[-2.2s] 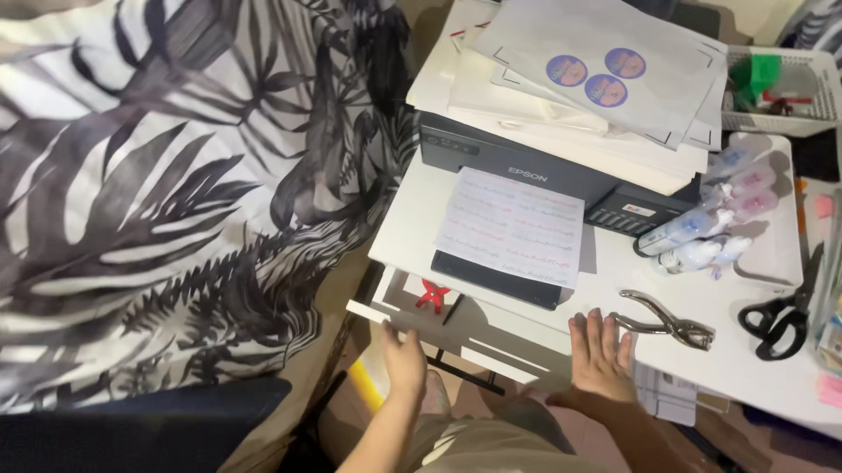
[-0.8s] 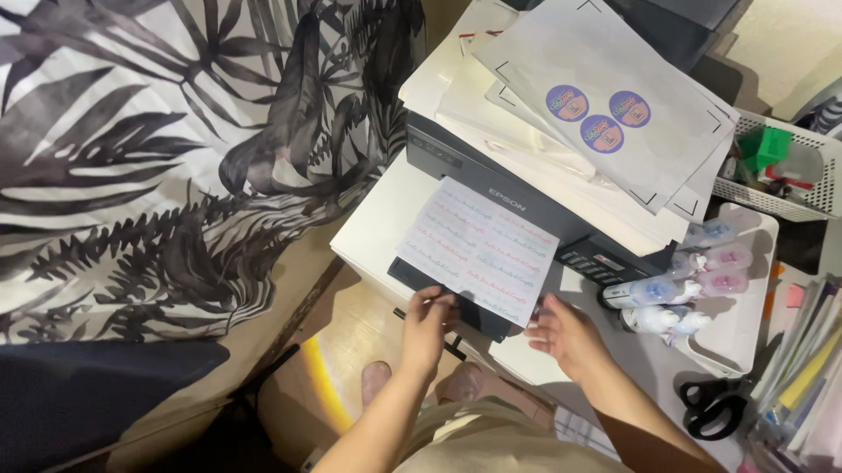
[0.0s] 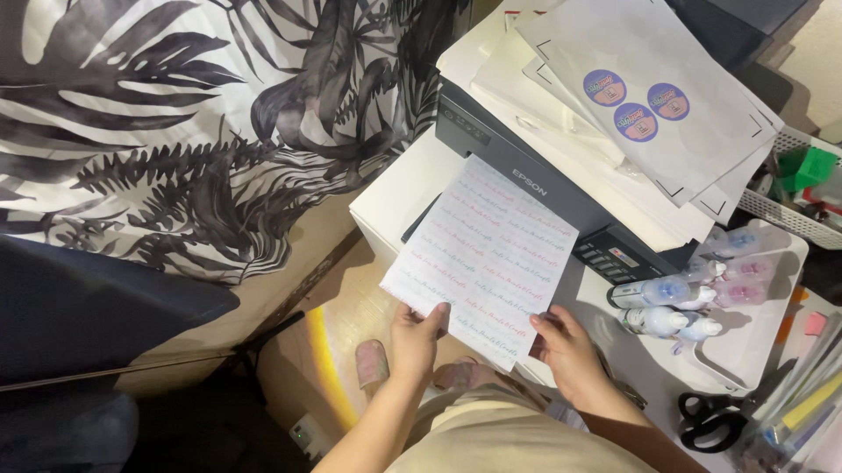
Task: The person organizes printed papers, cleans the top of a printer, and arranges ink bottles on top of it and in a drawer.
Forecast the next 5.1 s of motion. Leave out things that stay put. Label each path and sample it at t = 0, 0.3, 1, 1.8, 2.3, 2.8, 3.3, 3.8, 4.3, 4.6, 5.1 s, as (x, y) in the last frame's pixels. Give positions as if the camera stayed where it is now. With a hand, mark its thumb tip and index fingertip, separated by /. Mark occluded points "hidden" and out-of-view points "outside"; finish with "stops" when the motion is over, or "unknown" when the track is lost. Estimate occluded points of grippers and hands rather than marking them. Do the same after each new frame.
sheets printed with pink and teal text: (480, 260) (486, 247) (479, 254) (485, 256) (473, 260) (470, 255) stops
left hand: (444, 312)/(435, 307) (459, 302)/(455, 288) (377, 265)/(394, 262) (395, 299)/(399, 279) (386, 302)/(396, 299) (412, 305)/(407, 321) (407, 304)/(402, 323) (389, 305)/(392, 308) (402, 296)/(401, 303) (420, 315)/(422, 320) (413, 314)/(401, 331)
right hand: (537, 326)/(547, 312) (484, 345)/(491, 305) (473, 329)/(471, 323) (450, 350)/(460, 331) (472, 337)/(474, 334) (458, 341)/(468, 317) (458, 324)/(465, 319) (459, 317)/(462, 315) (451, 333)/(458, 317) (454, 335)/(460, 314) (464, 321)/(470, 309)

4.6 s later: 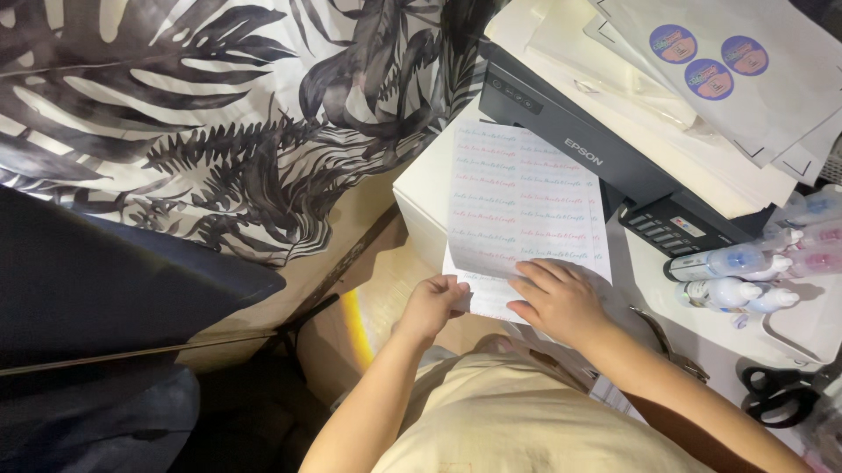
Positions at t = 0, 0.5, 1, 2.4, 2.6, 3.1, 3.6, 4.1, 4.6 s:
sheets printed with pink and teal text: (526, 221) (525, 225) (521, 235) (447, 287) (395, 303) (408, 308) (439, 289) (476, 277) (470, 251)
black printer output tray: (466, 197) (466, 197) (466, 197) (466, 197) (531, 204) (552, 182) (573, 175) (587, 176) (587, 176)
left hand: (473, 291)/(474, 296) (467, 289)/(454, 306) (453, 301)/(456, 296) (408, 316)/(402, 280) (360, 339)/(345, 305) (366, 349)/(350, 314) (404, 321)/(392, 296) (441, 299)/(418, 276) (448, 271)/(409, 256)
right hand: (510, 309)/(516, 288) (519, 296)/(526, 283) (511, 350)/(507, 334) (545, 307)/(536, 288) (540, 287)/(543, 262) (576, 242)/(560, 217) (598, 221)/(591, 196) (551, 218)/(541, 219) (547, 227)/(558, 205)

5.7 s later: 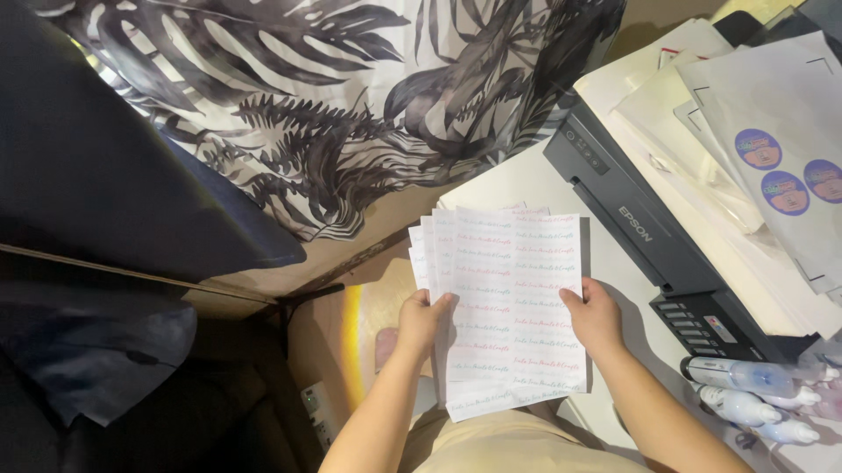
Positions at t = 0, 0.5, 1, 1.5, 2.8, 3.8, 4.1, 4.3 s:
sheets printed with pink and teal text: (507, 311) (525, 314) (578, 270) (640, 284) (616, 239) (554, 143) stops
sheets with three round purple stickers: (783, 158) (783, 158) (783, 158) (783, 158) (783, 158) (733, 163) (515, 306) (524, 305)
left hand: (456, 304)/(450, 310) (450, 295)/(410, 282) (467, 294)/(466, 265) (500, 281)/(457, 218) (491, 264)/(482, 241) (454, 273)/(434, 260) (415, 246)/(460, 251) (464, 288)/(459, 257)
right hand: (561, 301)/(573, 292) (549, 310)/(573, 283) (567, 277)/(573, 256) (610, 271)/(630, 236) (587, 264)/(604, 249) (761, 240)/(744, 221) (629, 310)/(617, 308) (604, 277)/(600, 257)

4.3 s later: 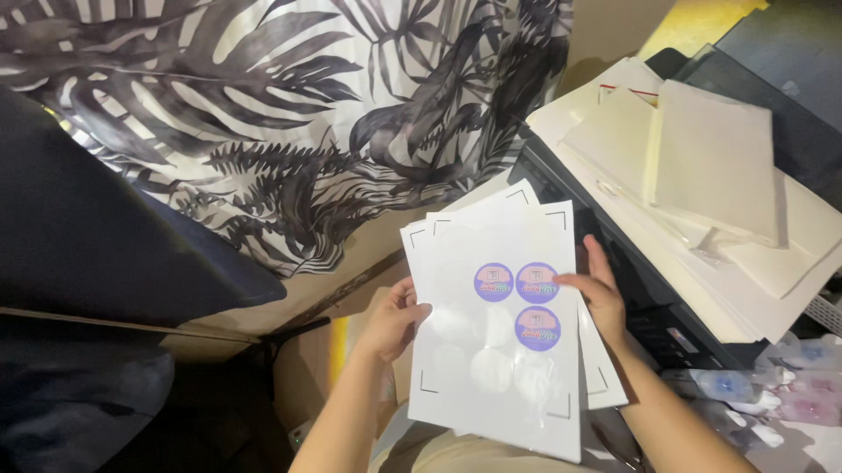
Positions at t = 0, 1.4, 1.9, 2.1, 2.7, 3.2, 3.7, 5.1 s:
sheets printed with pink and teal text: (480, 194) (480, 194) (547, 271) (588, 220) (626, 228) (515, 254) (514, 245) hidden
sheets with three round purple stickers: (497, 328) (489, 285) (477, 294) (494, 254) (546, 254) (495, 267) (493, 261) (606, 175)
plain white paper pack: (710, 160) (710, 160) (710, 160) (710, 160) (710, 160) (710, 160) (710, 160) (678, 167)
left hand: (434, 316)/(429, 285) (440, 278)/(416, 267) (420, 310)/(412, 286) (422, 289)/(407, 273) (451, 297)/(425, 272) (450, 300)/(427, 279) (457, 307)/(433, 297) (650, 180)/(594, 190)
right hand: (562, 298)/(558, 278) (522, 276)/(539, 253) (515, 289)/(541, 256) (531, 264)/(524, 255) (547, 272)/(560, 254) (538, 284)/(555, 259) (498, 319)/(504, 292) (691, 210)/(724, 147)

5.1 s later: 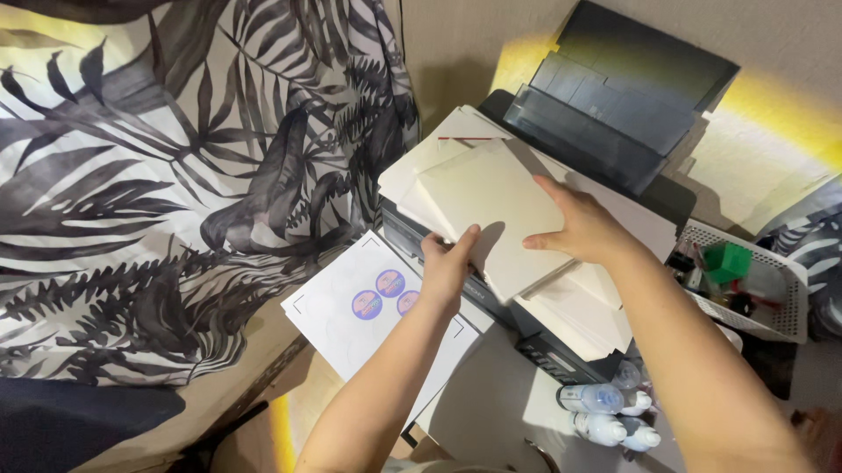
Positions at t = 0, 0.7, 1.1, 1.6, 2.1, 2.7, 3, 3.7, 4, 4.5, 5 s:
plain white paper pack: (497, 217) (411, 290) (359, 335) (365, 336) (336, 311) (336, 311) (336, 311) (336, 311) hidden hidden hidden
red and white photo paper packet: (463, 143) (463, 143) (473, 189) (409, 260) (375, 347) (363, 347) (363, 347) (363, 347) hidden hidden hidden
large white sheet stack with green Cricut logo: (579, 282) (579, 282) (579, 282) (579, 282) (579, 282) (517, 237) (481, 262) (455, 332) (421, 354) (373, 360) (381, 357)
left hand: (483, 229)/(450, 240) (387, 314)/(355, 288) (337, 347)/(314, 343) (351, 357)/(314, 356) (374, 362)/(335, 338) (440, 281)/(429, 282) (451, 275)/(438, 271) (408, 342)/(406, 329) (355, 380)/(355, 361) (322, 374)/(316, 380) (327, 389)/(289, 387)
right hand: (524, 250)/(541, 185) (448, 311)/(461, 250) (437, 257)/(446, 221) (401, 314)/(383, 301) (436, 289)/(428, 263) (537, 204)/(570, 190) (526, 220)/(550, 210) (512, 282)/(533, 261) (453, 320)/(486, 286) (388, 326)/(401, 292) (357, 381)/(380, 334)

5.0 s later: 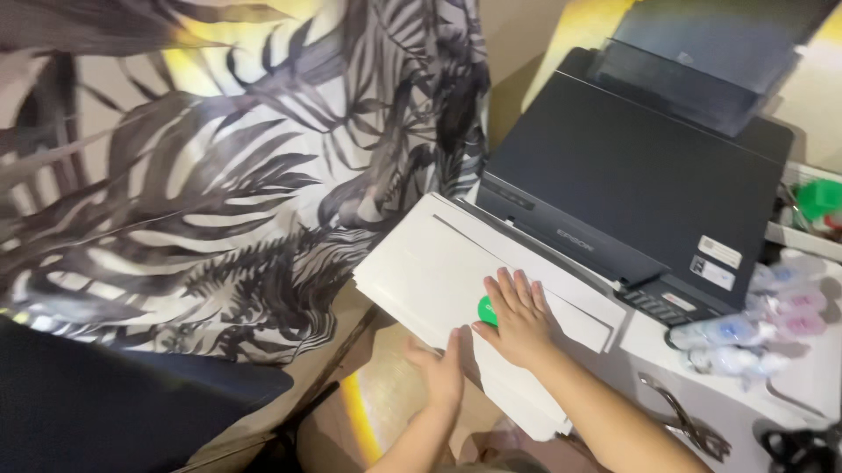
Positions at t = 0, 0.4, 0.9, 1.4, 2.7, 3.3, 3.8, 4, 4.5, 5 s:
large white sheet stack with green Cricut logo: (480, 313) (488, 297) (483, 287) stops
black extendable printer paper support: (704, 29) (704, 29) (704, 29) (704, 29) (691, 30) (665, 71) (655, 77) (653, 83) hidden hidden
translucent printer feed cover: (674, 87) (674, 87) (674, 87) (659, 73) (660, 96) (660, 96) (660, 96) (660, 96) (648, 66) (654, 83)
left hand: (457, 339)/(410, 344) (544, 312)/(531, 281) (682, 207)/(656, 171) (696, 198)/(664, 167) (687, 205)/(657, 169) (685, 204)/(658, 166) (684, 206)/(656, 169) (684, 204)/(656, 168) (684, 204)/(656, 168) (673, 208)/(653, 183)
right hand: (476, 331)/(491, 286) (539, 283)/(526, 267) (711, 122)/(715, 103) (718, 106)/(726, 84) (786, 10)/outside (732, 74)/(726, 75) (724, 83)/(716, 84) (705, 90)/(705, 100) (683, 79)/(689, 52) (649, 120)/(660, 102)

